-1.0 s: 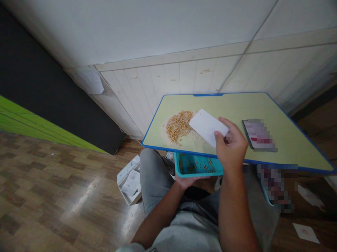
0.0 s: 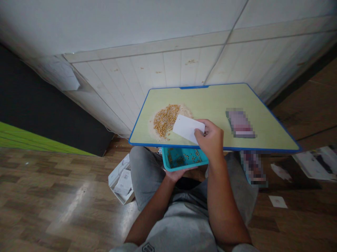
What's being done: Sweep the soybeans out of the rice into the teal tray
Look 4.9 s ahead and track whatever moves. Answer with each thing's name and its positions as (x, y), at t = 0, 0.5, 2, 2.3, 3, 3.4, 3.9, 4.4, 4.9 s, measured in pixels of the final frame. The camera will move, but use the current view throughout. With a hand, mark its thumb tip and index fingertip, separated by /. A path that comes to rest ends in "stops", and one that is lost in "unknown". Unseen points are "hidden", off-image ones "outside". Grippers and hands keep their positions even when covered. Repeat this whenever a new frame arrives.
white rectangular scraper: (189, 129) (189, 127) (191, 120) (196, 110) (203, 114) (204, 121) (199, 122) (199, 123) (196, 122)
right hand: (196, 131)/(192, 123) (194, 129)/(193, 123) (197, 121)/(197, 115) (201, 112)/(200, 107) (208, 117)/(208, 110) (208, 121)/(207, 114) (205, 122)/(203, 115) (205, 123)/(202, 116) (202, 122)/(200, 115)

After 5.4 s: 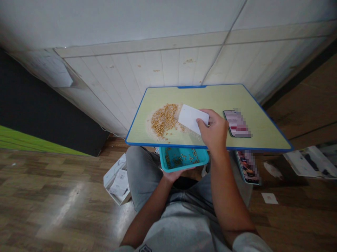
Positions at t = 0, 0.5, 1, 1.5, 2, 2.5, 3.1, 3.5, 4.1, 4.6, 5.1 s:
white rectangular scraper: (193, 119) (194, 118) (194, 118) (194, 117) (196, 115) (201, 115) (198, 115) (191, 117) (191, 117) (194, 121) (195, 125)
right hand: (199, 120)/(197, 113) (200, 119)/(198, 112) (199, 119)/(198, 112) (199, 118)/(198, 111) (201, 117)/(200, 110) (206, 117)/(205, 109) (202, 116)/(201, 109) (197, 118)/(195, 111) (194, 119)/(193, 113) (199, 123)/(198, 116) (200, 127)/(199, 120)

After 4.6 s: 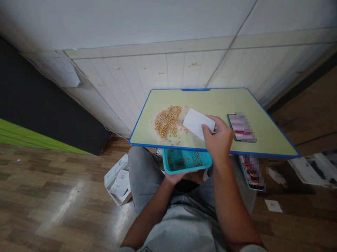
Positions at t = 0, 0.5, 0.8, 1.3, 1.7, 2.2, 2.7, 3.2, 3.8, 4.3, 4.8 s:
white rectangular scraper: (199, 124) (200, 127) (197, 130) (198, 130) (197, 131) (194, 134) (192, 135) stops
right hand: (203, 126)/(202, 119) (204, 130)/(204, 123) (203, 131)/(202, 125) (203, 132)/(202, 126) (201, 132)/(201, 126) (199, 135)/(199, 129) (198, 135)/(196, 130) stops

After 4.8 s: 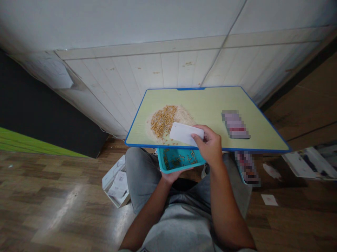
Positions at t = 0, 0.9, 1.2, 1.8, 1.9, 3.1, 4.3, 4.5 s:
white rectangular scraper: (186, 134) (186, 134) (186, 134) (186, 134) (186, 134) (182, 141) (199, 128) (199, 128)
right hand: (192, 135)/(190, 129) (193, 135)/(190, 130) (193, 135)/(190, 129) (192, 135)/(190, 130) (193, 135)/(190, 130) (188, 140)/(186, 135) (204, 129)/(207, 124) (204, 129)/(207, 124)

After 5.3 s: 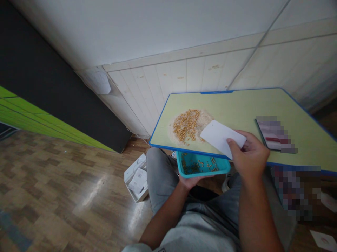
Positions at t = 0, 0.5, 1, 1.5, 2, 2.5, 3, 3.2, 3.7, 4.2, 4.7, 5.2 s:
white rectangular scraper: (222, 139) (220, 140) (220, 142) (219, 142) (218, 141) (217, 141) (217, 142) (218, 142) (217, 142) (218, 142) (215, 143) (213, 145)
right hand: (228, 139)/(231, 133) (226, 140)/(227, 135) (226, 141)/(228, 135) (225, 142)/(226, 136) (224, 142)/(225, 136) (223, 142)/(223, 136) (224, 142)/(224, 136) (224, 142)/(224, 136) (224, 142)/(224, 137) (224, 142)/(224, 137) (221, 144)/(220, 138) (219, 145)/(217, 140)

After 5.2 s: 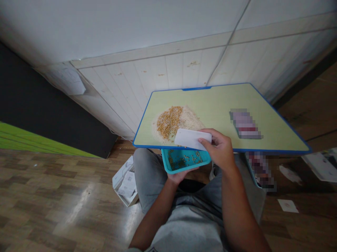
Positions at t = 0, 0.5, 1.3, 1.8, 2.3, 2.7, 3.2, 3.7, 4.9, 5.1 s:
white rectangular scraper: (193, 139) (192, 139) (198, 129) (188, 132) (193, 128) (194, 125) (190, 127) (187, 130) (187, 139) (188, 139)
right hand: (198, 139)/(197, 134) (198, 139)/(197, 135) (204, 131)/(203, 125) (194, 132)/(192, 126) (197, 129)/(197, 123) (199, 127)/(198, 121) (195, 129)/(193, 123) (193, 131)/(190, 125) (192, 138)/(189, 134) (193, 138)/(191, 133)

